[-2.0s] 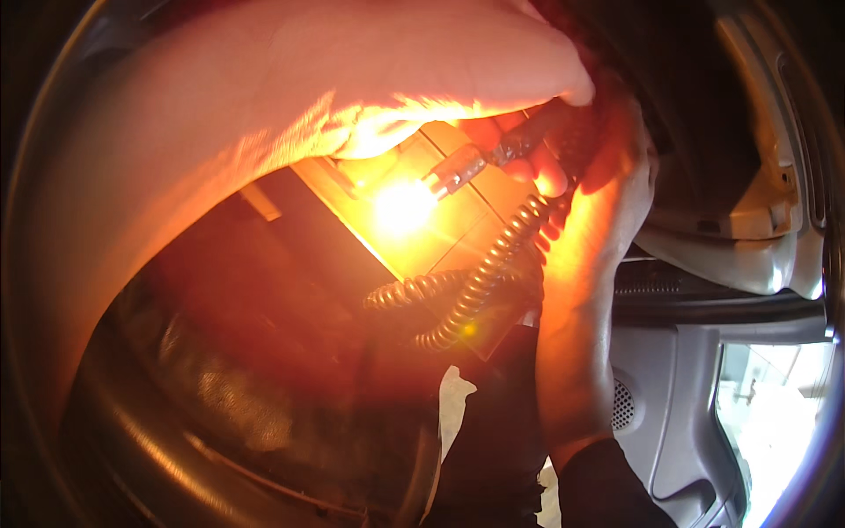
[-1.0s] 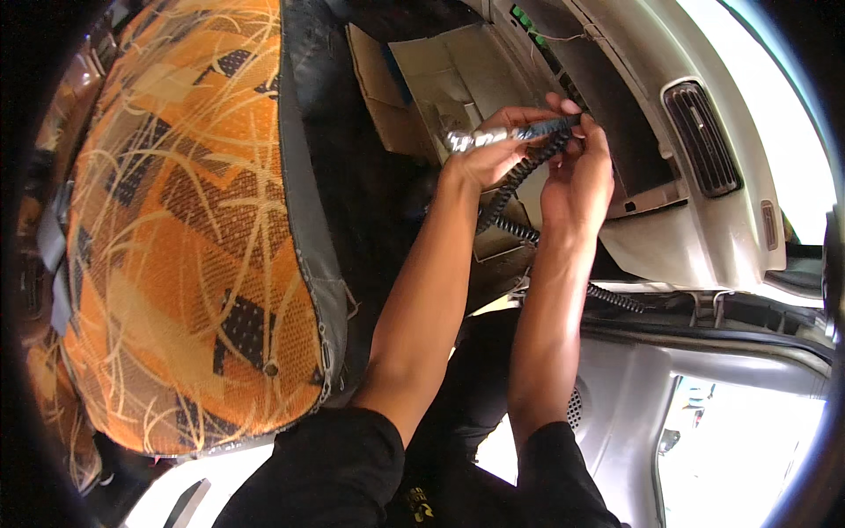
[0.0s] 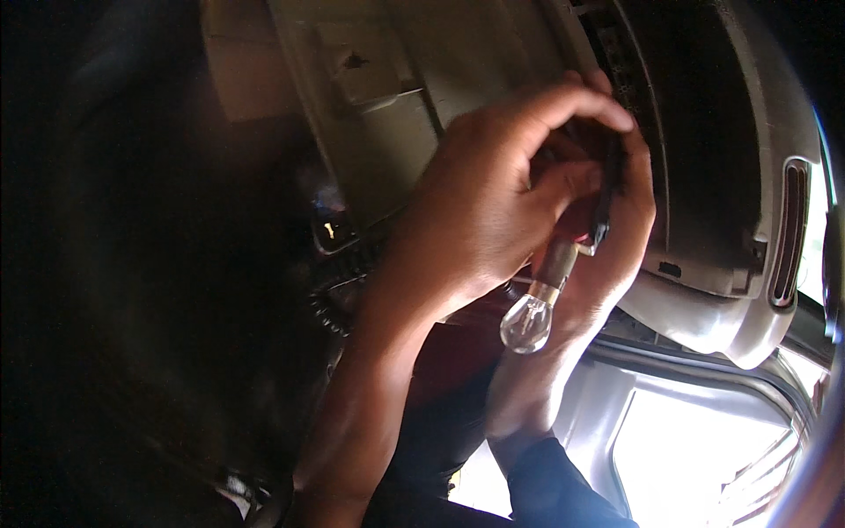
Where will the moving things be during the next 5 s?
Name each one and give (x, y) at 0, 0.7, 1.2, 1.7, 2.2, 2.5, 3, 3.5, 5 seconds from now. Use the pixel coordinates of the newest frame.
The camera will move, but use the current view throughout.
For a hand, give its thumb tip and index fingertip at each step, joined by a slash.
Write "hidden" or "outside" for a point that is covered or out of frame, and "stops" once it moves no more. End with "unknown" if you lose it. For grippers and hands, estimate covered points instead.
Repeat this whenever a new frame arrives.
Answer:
test light with bulb and black coiled cord: (586, 240) (442, 75) (490, 70) (507, 72) (513, 72) (512, 72) (515, 70) (522, 71) (532, 71)
left hand: (588, 177)/(613, 129) (514, 94)/(519, 70) (541, 84)/(555, 86) (547, 91)/(558, 106) (553, 90)/(563, 110) (548, 92)/(560, 114) (554, 95)/(563, 122) stops
right hand: (644, 145)/(601, 90) (596, 75)/(544, 32) (614, 80)/(576, 42) (620, 95)/(586, 54) (618, 98)/(589, 55) (613, 89)/(592, 55) (610, 95)/(588, 53) (621, 101)/(592, 57) (632, 101)/(600, 55)

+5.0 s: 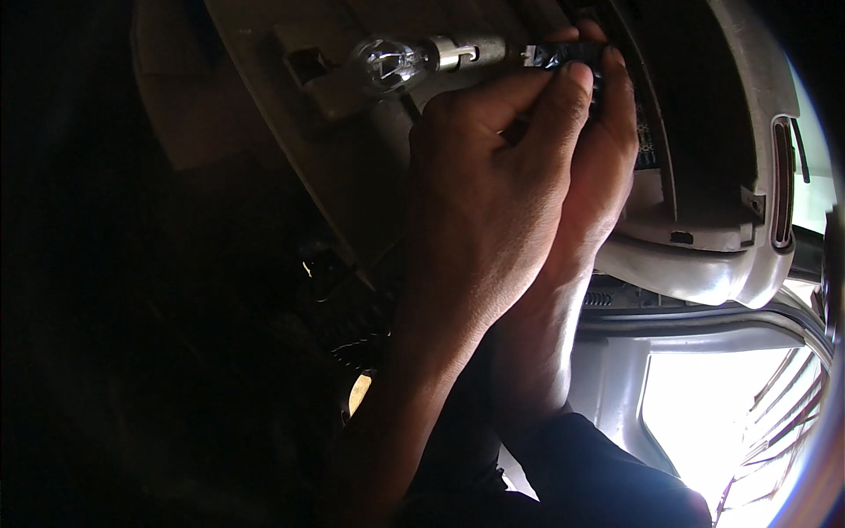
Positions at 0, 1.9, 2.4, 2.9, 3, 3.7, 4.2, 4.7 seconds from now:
test light with bulb and black coiled cord: (527, 55) (498, 49) (528, 49) (499, 45) (499, 47) (516, 40) (505, 42) (506, 43)
left hand: (578, 78)/(577, 105) (555, 70)/(561, 90) (567, 72)/(566, 95) (556, 60)/(559, 86) (557, 62)/(561, 85) (581, 37)/(581, 83) (561, 59)/(565, 84) (565, 64)/(566, 90)
right hand: (625, 77)/(586, 34) (600, 61)/(567, 19) (612, 57)/(584, 17) (594, 46)/(571, 18) (593, 42)/(571, 14) (596, 43)/(572, 12) (598, 44)/(581, 18) (601, 43)/(581, 12)

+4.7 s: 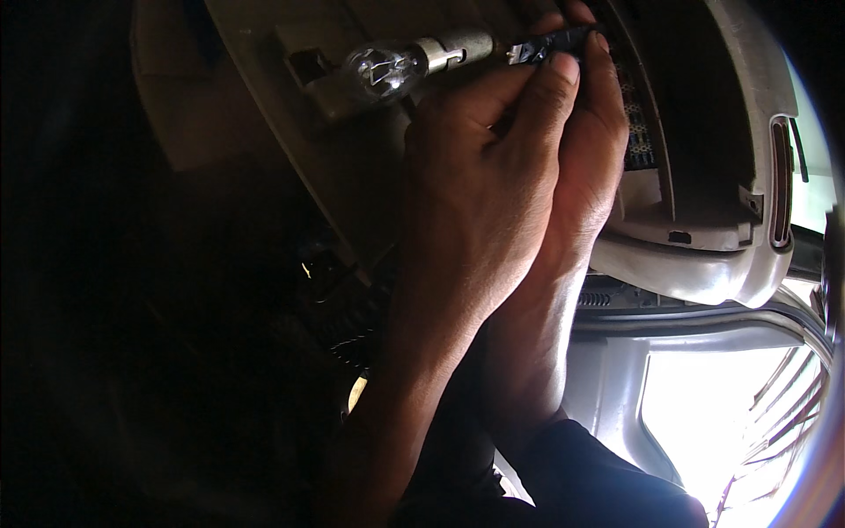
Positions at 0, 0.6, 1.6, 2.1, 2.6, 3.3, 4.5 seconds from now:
test light with bulb and black coiled cord: (512, 51) (517, 57) (525, 63) (494, 36) (530, 61) (511, 48) (515, 50)
left hand: (570, 73)/(569, 98) (577, 75)/(577, 81) (571, 84)/(574, 93) (565, 59)/(578, 90) (567, 84)/(567, 84) (564, 81)/(564, 78) (568, 84)/(568, 77)
right hand: (604, 52)/(585, 21) (604, 57)/(577, 21) (613, 68)/(586, 32) (592, 29)/outside (602, 55)/(576, 20) (600, 48)/(573, 12) (599, 47)/(576, 13)

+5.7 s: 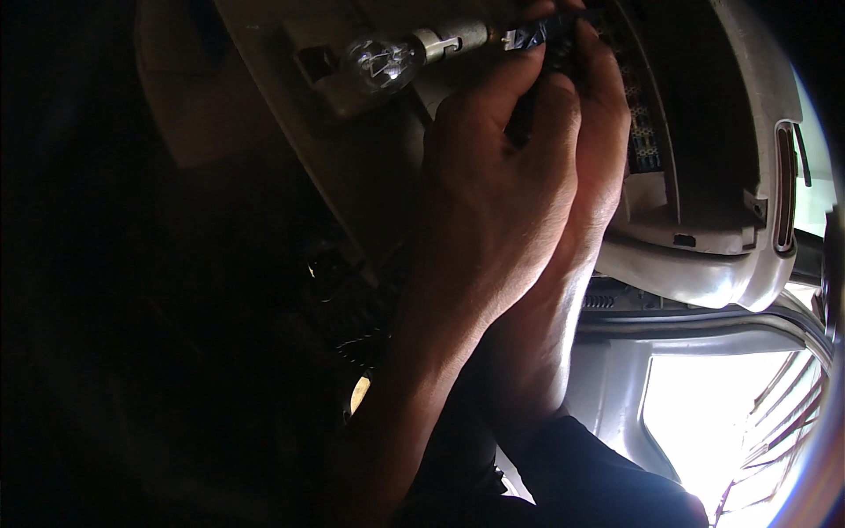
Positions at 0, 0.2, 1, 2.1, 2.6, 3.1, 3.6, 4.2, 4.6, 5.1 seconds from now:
test light with bulb and black coiled cord: (507, 38) (505, 35) (521, 39) (547, 20) (541, 29) (536, 33) (545, 38) (574, 33) (544, 21) (539, 30)
left hand: (558, 88)/(557, 66) (556, 88)/(556, 64) (560, 91)/(562, 64) (592, 75)/(589, 70) (585, 83)/(577, 79) (595, 67)/(594, 82) (597, 75)/(587, 78) (616, 92)/(600, 73) (597, 89)/(582, 69) (598, 89)/(582, 55)
right hand: (595, 41)/(574, 7) (591, 38)/(566, 3) (599, 45)/(577, 9) (600, 82)/(592, 34) (605, 70)/(585, 28) (599, 75)/(586, 29) (611, 64)/(584, 20) (611, 54)/(584, 12) (612, 50)/(585, 9) (620, 50)/(589, 9)

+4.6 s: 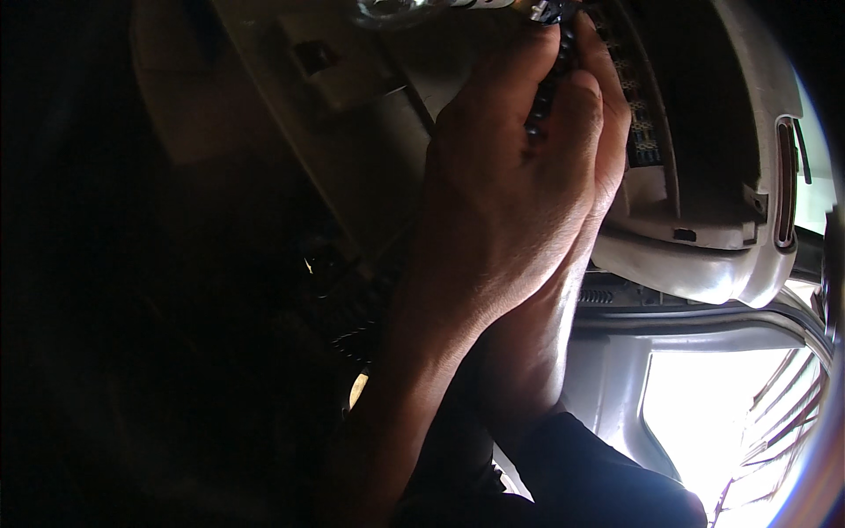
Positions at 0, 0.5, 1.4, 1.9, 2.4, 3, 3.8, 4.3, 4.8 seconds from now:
test light with bulb and black coiled cord: (539, 11) (534, 20) (559, 15) (560, 14) (562, 13) (544, 0) (691, 112) (315, 433) (686, 379)
left hand: (592, 76)/(578, 58) (592, 74)/(577, 43) (609, 91)/(575, 44) (595, 96)/(570, 46) (604, 103)/(582, 54) (620, 68)/(587, 28) (713, 498)/(751, 375) unknown
right hand: (609, 41)/(581, 0) (617, 40)/(586, 0) (615, 37)/(585, 1) (617, 34)/outside (617, 32)/outside (594, 18)/outside (671, 231)/(653, 216) (341, 447)/(360, 440) (676, 444)/(675, 421)

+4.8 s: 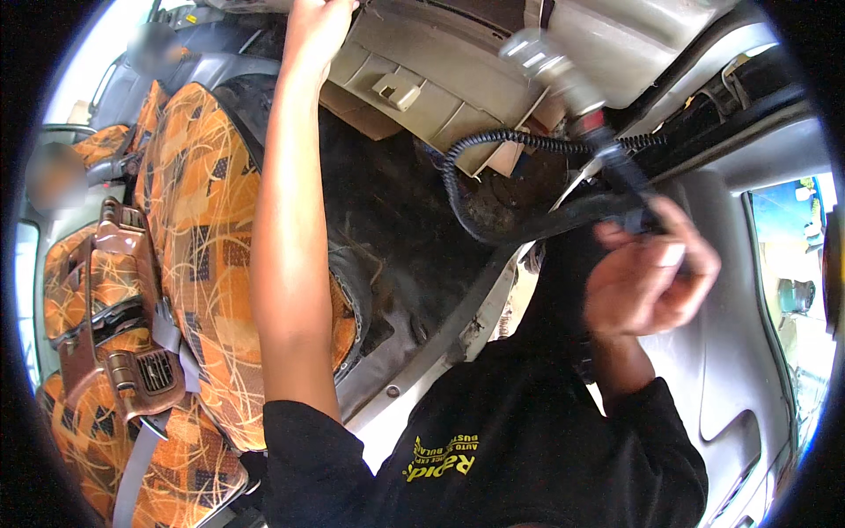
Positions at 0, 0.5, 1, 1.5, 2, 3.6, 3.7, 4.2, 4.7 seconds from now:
test light with bulb and black coiled cord: (602, 143) outside hidden hidden hidden hidden hidden hidden hidden
left hand: outside outside (428, 2)/(442, 1) (441, 8)/(456, 8) (433, 4)/(448, 5) outside outside (304, 14)/(314, 9) outside

